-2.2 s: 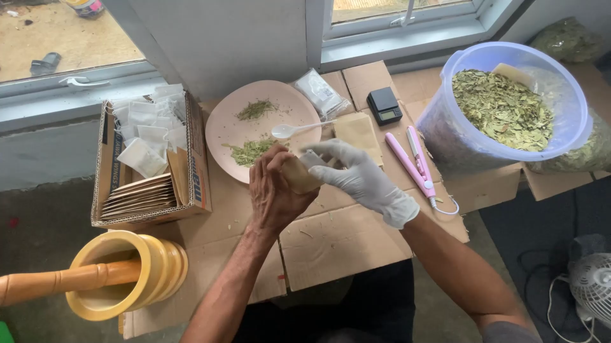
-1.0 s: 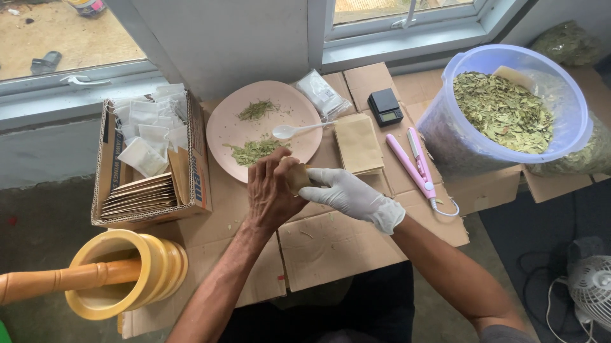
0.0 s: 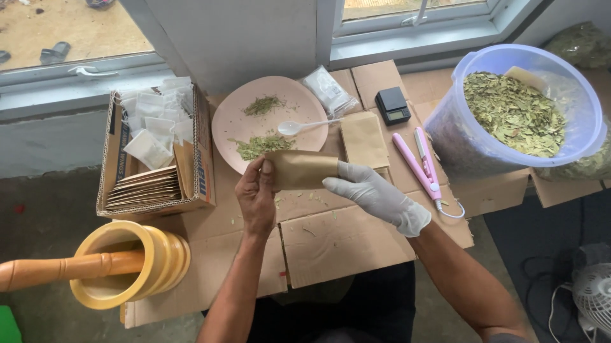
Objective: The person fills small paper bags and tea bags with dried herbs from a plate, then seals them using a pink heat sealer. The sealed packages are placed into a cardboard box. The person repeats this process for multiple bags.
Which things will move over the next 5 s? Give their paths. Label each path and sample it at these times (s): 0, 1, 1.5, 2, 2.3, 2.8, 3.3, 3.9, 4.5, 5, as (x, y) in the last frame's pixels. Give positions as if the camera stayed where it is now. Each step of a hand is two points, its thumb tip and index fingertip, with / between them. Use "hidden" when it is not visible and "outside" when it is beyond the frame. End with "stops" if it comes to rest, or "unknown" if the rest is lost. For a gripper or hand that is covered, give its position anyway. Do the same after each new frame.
brown paper pouch: (302, 170) (309, 173) (308, 174) (311, 177) (310, 178) (306, 169) (298, 162) (316, 199) (308, 193) (312, 195)
left hand: (262, 167)/(268, 155) (277, 177)/(281, 163) (275, 177)/(278, 164) (294, 184)/(287, 160) (298, 184)/(293, 159) (292, 179)/(287, 156) (283, 173)/(272, 154) (309, 182)/(309, 178) (300, 165)/(297, 182) (298, 170)/(303, 182)
right hand: (315, 182)/(305, 165) (312, 183)/(300, 169) (320, 189)/(307, 166) (319, 194)/(304, 176) (315, 193)/(300, 176) (330, 177)/(326, 161) (338, 153)/(335, 143) (310, 175)/(309, 148) (302, 195)/(301, 189) (307, 177)/(307, 181)

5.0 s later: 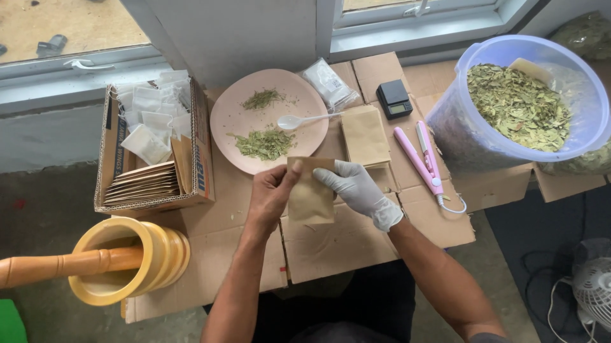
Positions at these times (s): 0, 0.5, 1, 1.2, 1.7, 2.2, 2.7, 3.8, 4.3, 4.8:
brown paper pouch: (311, 191) (312, 198) (315, 183) (314, 177) (315, 188) (316, 202) (309, 197) (310, 183) (302, 178) (310, 167)
pink heat sealer: (423, 161) (423, 161) (423, 161) (423, 161) (423, 161) (423, 161) (423, 161) (423, 161) (423, 155) (380, 159)
left hand: (297, 166)/(303, 178) (311, 165)/(310, 170) (313, 177)/(309, 180) (313, 171)/(309, 171) (308, 171)/(306, 175) (309, 170)/(310, 173) (309, 170)/(306, 166) (296, 173)/(300, 172) (284, 169)/(290, 167) (297, 159)/(302, 158)
right hand: (307, 173)/(307, 177) (316, 171)/(318, 177) (314, 167)/(319, 171) (305, 192)/(314, 191) (303, 178)/(306, 180) (317, 175)/(317, 179) (316, 173)/(314, 171) (369, 150)/(372, 136) (408, 169)/(439, 147) (377, 179)/(384, 139)

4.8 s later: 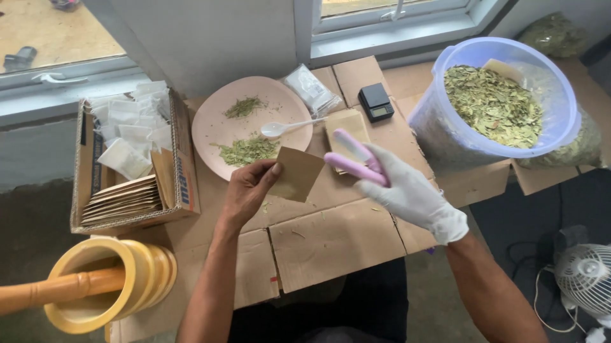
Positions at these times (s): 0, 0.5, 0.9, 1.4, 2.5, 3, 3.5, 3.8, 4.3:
brown paper pouch: (296, 174) (288, 180) (285, 181) (282, 182) (281, 155) (278, 158) stops
pink heat sealer: (364, 164) (313, 167) (308, 166) (304, 166) (302, 140) (299, 143) stops
left hand: (282, 166)/(288, 165) (276, 169)/(282, 167) (272, 170)/(279, 167) (267, 168)/(274, 166) (267, 142)/(271, 138) (269, 146)/(273, 140) stops
right hand: (362, 183)/(368, 143) (309, 181)/(313, 155) (304, 178)/(306, 159) (300, 173)/(303, 159) (301, 150)/(305, 132) stops

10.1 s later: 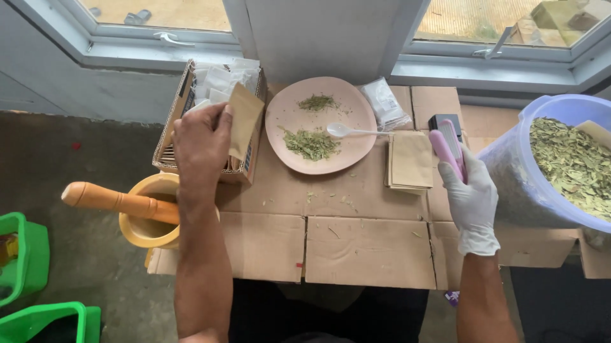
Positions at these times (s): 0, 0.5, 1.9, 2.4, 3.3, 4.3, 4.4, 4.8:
brown paper pouch: (243, 120) (231, 128) (236, 133) (233, 142) stops
pink heat sealer: (451, 155) (461, 164) (451, 176) (452, 178) (454, 189) stops
left hand: (227, 105)/(230, 103) (220, 116)/(219, 107) (244, 135)/(241, 130) (307, 145)/(311, 139) (311, 144)/(312, 160) (219, 51)/(220, 46) (212, 59)/(216, 52) (186, 101)/(191, 100)
right hand: (443, 158)/(465, 140) (452, 171)/(469, 153) (441, 184)/(464, 168) (440, 185)/(465, 168) (340, 165)/(338, 163) (344, 167)/(339, 170) stops

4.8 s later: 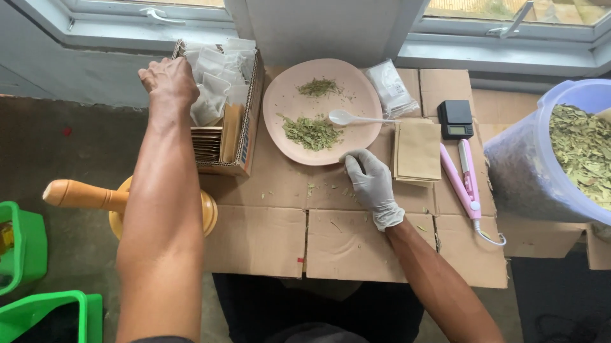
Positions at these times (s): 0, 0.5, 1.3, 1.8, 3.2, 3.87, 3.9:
white tea bag: hidden hidden (357, 148) (362, 159) (356, 175) stops
left hand: (179, 86)/(183, 84) (182, 82)/(182, 82) (348, 125)/(350, 136) (373, 150)/(366, 127) (359, 189)/(348, 142) (357, 204)/(341, 156) (353, 203)/(336, 156)
right hand: (348, 158)/(342, 163) (349, 159)/(342, 163) (338, 153)/(361, 129) (371, 147)/(373, 147) (366, 155)/(367, 154) stops

